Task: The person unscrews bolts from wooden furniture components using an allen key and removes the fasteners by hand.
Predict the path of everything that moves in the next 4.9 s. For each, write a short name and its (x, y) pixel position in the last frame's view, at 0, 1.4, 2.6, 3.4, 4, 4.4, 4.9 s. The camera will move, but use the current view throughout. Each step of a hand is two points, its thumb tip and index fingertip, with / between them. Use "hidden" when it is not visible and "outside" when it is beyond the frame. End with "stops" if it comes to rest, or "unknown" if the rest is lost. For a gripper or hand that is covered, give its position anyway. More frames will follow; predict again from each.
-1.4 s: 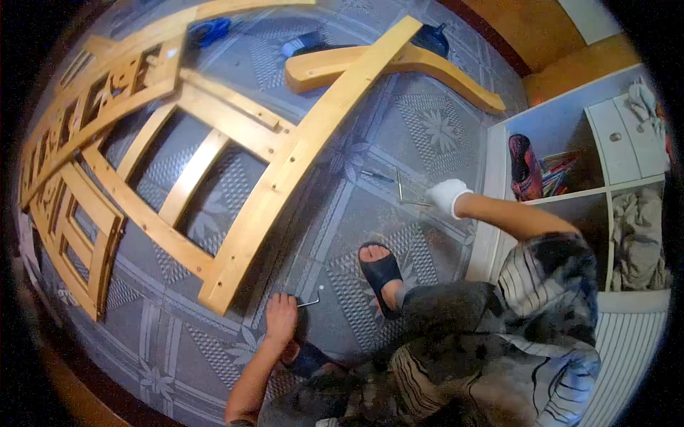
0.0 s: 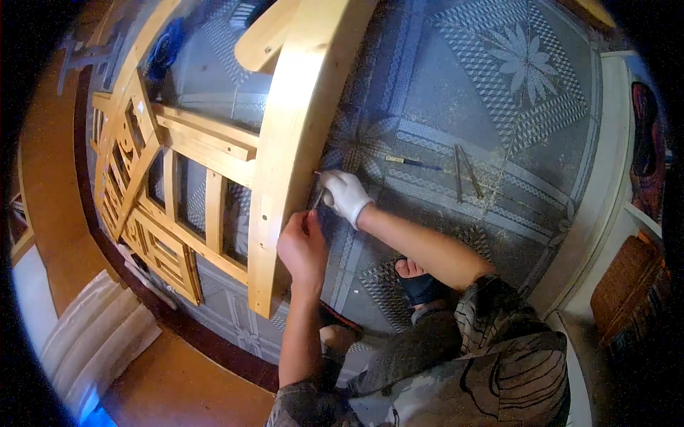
silver L-shaped allen key: (317, 199) (310, 207) (316, 190) (316, 181) (317, 158) hidden hidden
left hand: (312, 213)/(310, 218) (302, 224)/(297, 237) (329, 226)/(321, 216) (285, 237)/(245, 212) (270, 239)/(233, 209) (274, 236)/(240, 209) (281, 238)/(240, 213)
right hand: (324, 176)/(320, 189) (316, 173)/(314, 183) (318, 189)/(325, 185) (313, 188)/(316, 176) (330, 156)/(333, 146) (336, 150)/(335, 124) (282, 225)/(288, 207)

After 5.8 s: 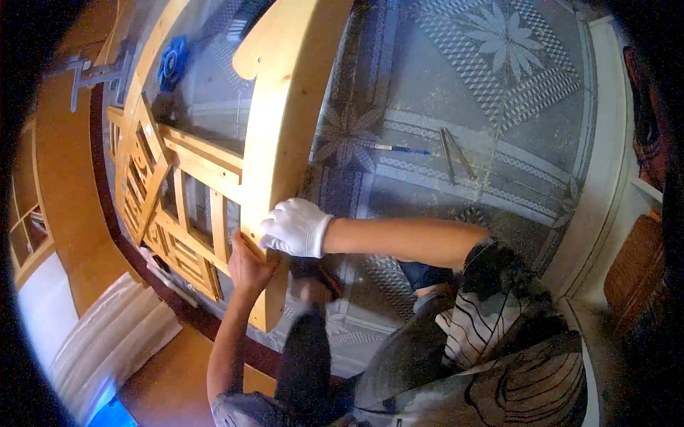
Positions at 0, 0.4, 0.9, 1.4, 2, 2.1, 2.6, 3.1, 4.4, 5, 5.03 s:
silver L-shaped allen key: hidden hidden hidden (309, 208) (304, 208) (316, 210) (308, 202) (303, 209) (295, 225) (284, 223) (282, 221)
left hand: (275, 254)/(241, 232) (277, 251)/(242, 231) (277, 257)/(241, 232) (277, 259)/(239, 231) (305, 254)/(296, 230) (321, 247)/(311, 222) (309, 244)/(305, 228) (312, 237)/(309, 231) (279, 240)/(277, 258) (258, 231)/(269, 249) (254, 228)/(267, 247)
right hand: (260, 243)/(275, 231) (269, 241)/(277, 234) (262, 239)/(272, 233) (291, 260)/(301, 253) (327, 221)/(332, 215) (323, 212)/(327, 205) (317, 201)/(321, 211) (314, 198)/(301, 218) (304, 200)/(302, 209) (300, 193)/(301, 202) (300, 192)/(301, 202)

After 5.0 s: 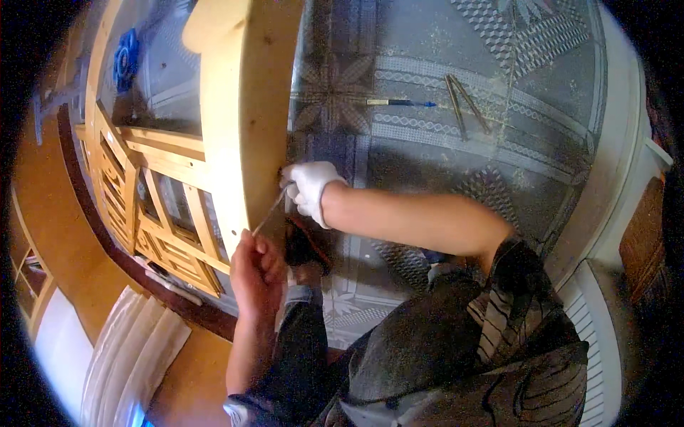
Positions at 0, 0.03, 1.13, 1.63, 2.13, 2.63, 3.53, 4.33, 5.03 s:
silver L-shaped allen key: (270, 210) (267, 209) (293, 193) (294, 182) (299, 173) (294, 182) (287, 197) (285, 186) (288, 194)
left hand: (241, 228)/(258, 248) (236, 226)/(254, 245) (292, 222)/(313, 235) (314, 187)/(318, 191) (295, 201)/(301, 198) (300, 217)/(307, 217) (297, 241)/(292, 225) (271, 238)/(278, 231) (269, 235)/(270, 227)
right hand: (285, 171)/(288, 182) (284, 170)/(287, 181) (287, 203)/(290, 188) (297, 189)/(299, 183) (314, 166)/(313, 152) (277, 170)/(285, 164) (300, 206)/(301, 201) (282, 192)/(275, 178) (269, 221)/(267, 218)

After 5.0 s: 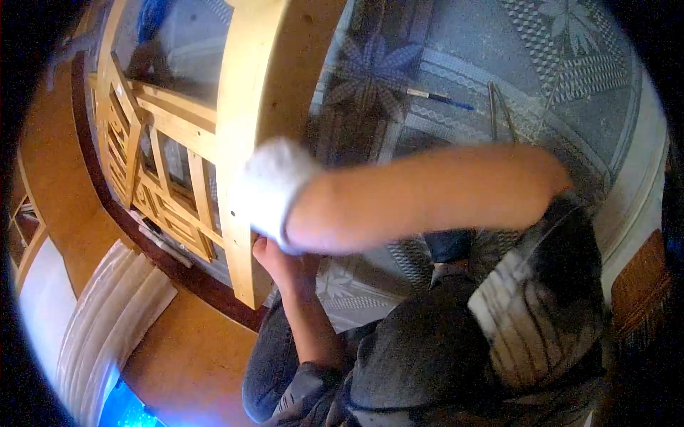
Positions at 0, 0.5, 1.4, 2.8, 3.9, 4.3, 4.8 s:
silver L-shaped allen key: (298, 174) (299, 180) (295, 169) (303, 157) (302, 153) (299, 152) (296, 151)
left hand: (273, 216)/(274, 207) (269, 224)/(273, 218) (258, 224)/(214, 231) (263, 218)/(217, 202) (304, 155)/(313, 153) (304, 151)/(313, 156) (302, 159)/(302, 157)
right hand: (275, 204)/(274, 199) (296, 225)/(297, 218) (289, 177)/(287, 174) (311, 104)/(304, 109) (330, 103)/(321, 108) (327, 105)/(312, 106) (319, 121)/(307, 123)

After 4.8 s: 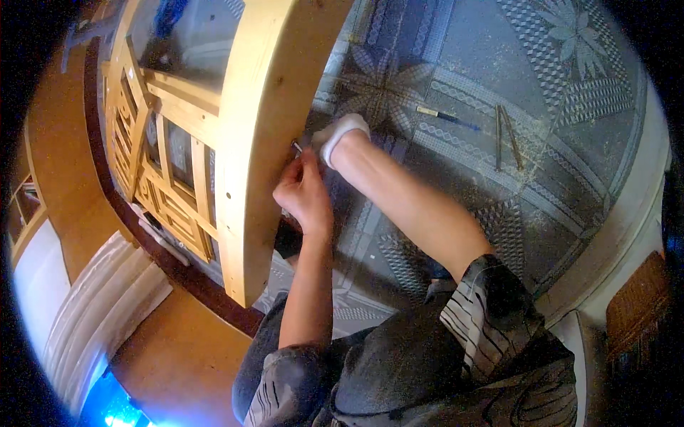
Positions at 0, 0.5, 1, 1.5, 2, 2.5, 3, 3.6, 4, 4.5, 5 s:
silver L-shaped allen key: (302, 149) (305, 149) (305, 145) (302, 151) (300, 157) (301, 162) (304, 160) (308, 157) (311, 155) (305, 175) (303, 180)
left hand: (309, 152)/(309, 152) (306, 146)/(314, 153) (307, 149)/(312, 143) (297, 157)/(310, 147) (273, 206)/(285, 192) (284, 211)/(289, 207) (255, 195)/(225, 205) (259, 178)/(225, 140) (258, 205)/(217, 172) stops
right hand: (329, 123)/(316, 124) (340, 103)/(327, 103) (350, 70)/(331, 89) (258, 155)/(276, 151) (295, 216)/(298, 201) (295, 206)/(305, 164) (364, 103)/(358, 96) (365, 132)/(374, 135) (313, 140)/(317, 160) (309, 139)/(312, 155) (308, 140)/(317, 158)

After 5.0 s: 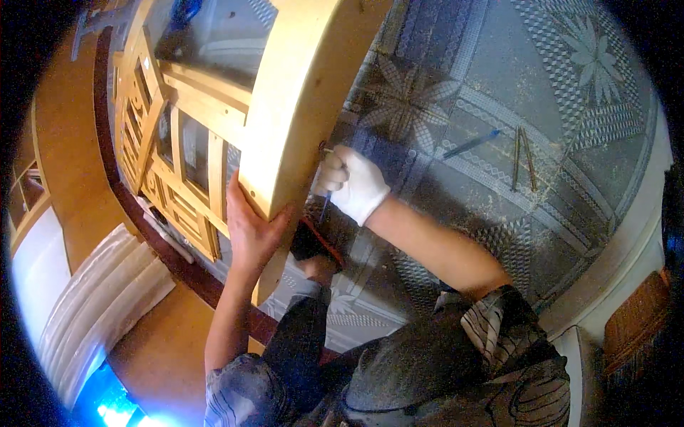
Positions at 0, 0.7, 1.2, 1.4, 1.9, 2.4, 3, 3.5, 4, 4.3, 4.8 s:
silver L-shaped allen key: (328, 187) (310, 190) (322, 173) (328, 166) (340, 150) (356, 118) (333, 155) (338, 152) (341, 149) (342, 151) hidden
left hand: (282, 211)/(235, 172) (302, 218)/(300, 198) (342, 190)/(338, 188) (361, 172)/(350, 162) (368, 134)/(368, 121) (335, 156)/(342, 130) (302, 217)/(311, 195) (343, 173)/(351, 164) (382, 126)/(393, 121) (339, 159)/(348, 147) (328, 183)/(338, 164)
right hand: (335, 145)/(344, 165) (328, 141)/(338, 163) (319, 153)/(326, 155) (319, 164)/(332, 156) (359, 128)/(370, 112) (352, 117)/(361, 108) (330, 205)/(313, 191) (333, 170)/(337, 161) (351, 153)/(357, 144) (349, 154)/(373, 127) (296, 199)/(309, 187)

